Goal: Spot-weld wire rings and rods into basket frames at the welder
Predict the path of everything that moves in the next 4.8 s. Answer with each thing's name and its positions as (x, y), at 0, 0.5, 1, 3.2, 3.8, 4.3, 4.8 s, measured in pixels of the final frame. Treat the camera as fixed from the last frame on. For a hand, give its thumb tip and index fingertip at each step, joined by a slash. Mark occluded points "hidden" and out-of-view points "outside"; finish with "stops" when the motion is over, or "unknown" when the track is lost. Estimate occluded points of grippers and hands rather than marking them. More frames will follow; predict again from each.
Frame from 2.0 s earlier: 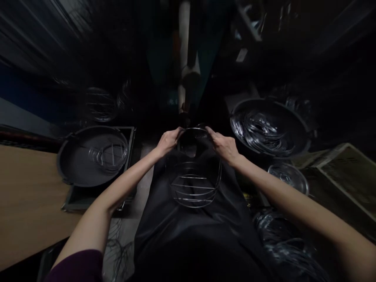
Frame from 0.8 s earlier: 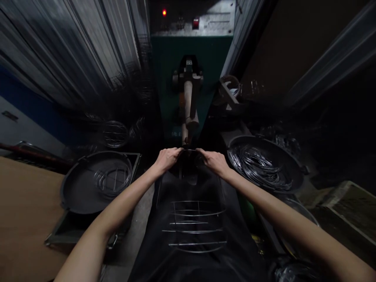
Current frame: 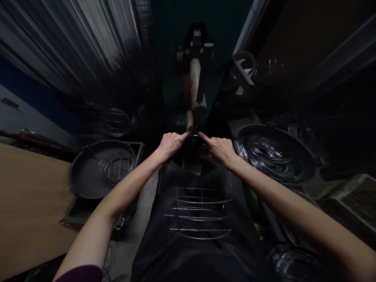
round wire basket frame with arched handle: (197, 200) (198, 195) (196, 194) (191, 171) (193, 159) (184, 149) (179, 144)
short steel rod: hidden hidden hidden hidden hidden (223, 156) (197, 137)
left hand: (182, 138)/(187, 135) (181, 137)/(186, 134) (183, 136)/(185, 135) (169, 167)/(172, 167) (178, 153)/(180, 159) (162, 150)/(170, 153) (160, 142)/(167, 147)
right hand: (210, 143)/(199, 132) (208, 140)/(199, 132) (208, 140)/(199, 131) (277, 181)/(271, 177) (300, 213)/(293, 213) (229, 158)/(227, 160) (199, 138)/(200, 140)

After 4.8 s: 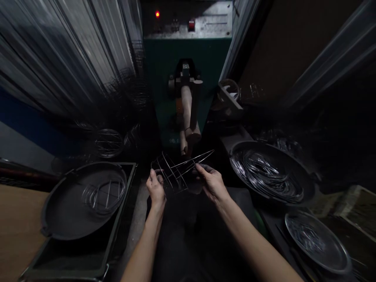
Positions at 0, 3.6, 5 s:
round wire basket frame with arched handle: (175, 170) (188, 180) (172, 174)
left hand: (153, 168)/(162, 172) (167, 176)/(169, 179) (154, 169)/(159, 173)
right hand: (196, 164)/(197, 165) (322, 241)/(313, 238) (191, 162)/(193, 163)

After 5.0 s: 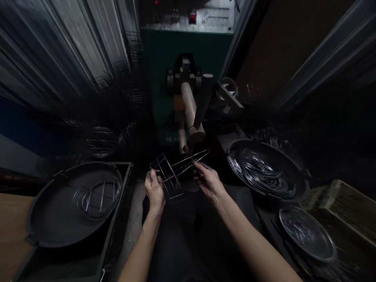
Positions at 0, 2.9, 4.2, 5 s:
round wire basket frame: (100, 197) (100, 197) hidden (205, 208)
left hand: (153, 169)/(158, 173) (135, 191)/(133, 184) unknown
right hand: (193, 161)/(194, 162) (226, 201)/(226, 193) (242, 198)/(240, 185) (254, 177)/(252, 166)

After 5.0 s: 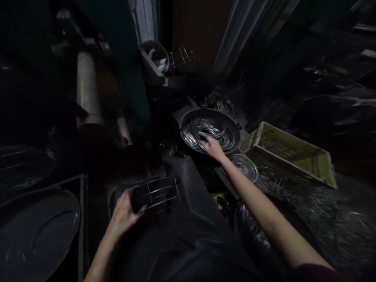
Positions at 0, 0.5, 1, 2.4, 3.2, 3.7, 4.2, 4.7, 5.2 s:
round wire basket frame: (156, 196) (155, 200) (159, 212) (127, 183) (119, 171) (128, 165) (129, 169) (129, 169) (131, 175)
curved steel handle wire: hidden hidden hidden (127, 150) (132, 153) (137, 153) (140, 154) (140, 154) (136, 158)
curved steel handle wire: hidden hidden hidden hidden hidden hidden hidden (192, 147) (157, 140)
left hand: (142, 204)/(137, 187) (142, 214)/(136, 190) (173, 186)/(173, 167) (127, 186)/(98, 170) (121, 169)/(91, 148) unknown
right hand: (196, 148)/(194, 138) (213, 137)/(207, 136) unknown

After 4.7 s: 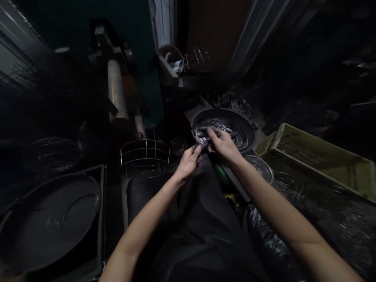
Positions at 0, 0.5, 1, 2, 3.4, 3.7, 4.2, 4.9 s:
round wire basket frame: (145, 159) (146, 165) (148, 160) (145, 160) (174, 214) (175, 211) (172, 204) (172, 204)
curved steel handle wire: (155, 147) (150, 150) (147, 151) hidden hidden hidden hidden hidden
curved steel handle wire: (203, 142) (170, 134) (146, 142) (142, 145) (156, 165) (161, 162) (154, 165) (167, 154)
left hand: (199, 143)/(203, 147) (156, 170)/(149, 151) (129, 160)/(109, 144) (126, 157)/(105, 141) (159, 168)/(166, 167) (163, 176)/(163, 170) (157, 172)/(156, 173) (157, 167)/(155, 169)
right hand: (204, 129)/(201, 134) (179, 157)/(178, 157) (137, 129)/(141, 130) (131, 132)/(140, 133) (150, 153)/(141, 149) (159, 155)/(143, 144) (161, 161)/(156, 160) (169, 174)/(168, 170)

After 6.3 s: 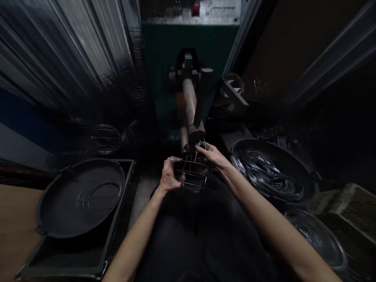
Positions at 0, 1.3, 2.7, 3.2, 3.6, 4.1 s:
round wire basket frame: (192, 172) (189, 172) hidden (217, 182) (235, 275) outside
curved steel handle wire: (201, 146) (199, 149) hidden (209, 157) (223, 178) (214, 203)
left hand: (183, 174)/(181, 161) (175, 166)/(173, 153) unknown

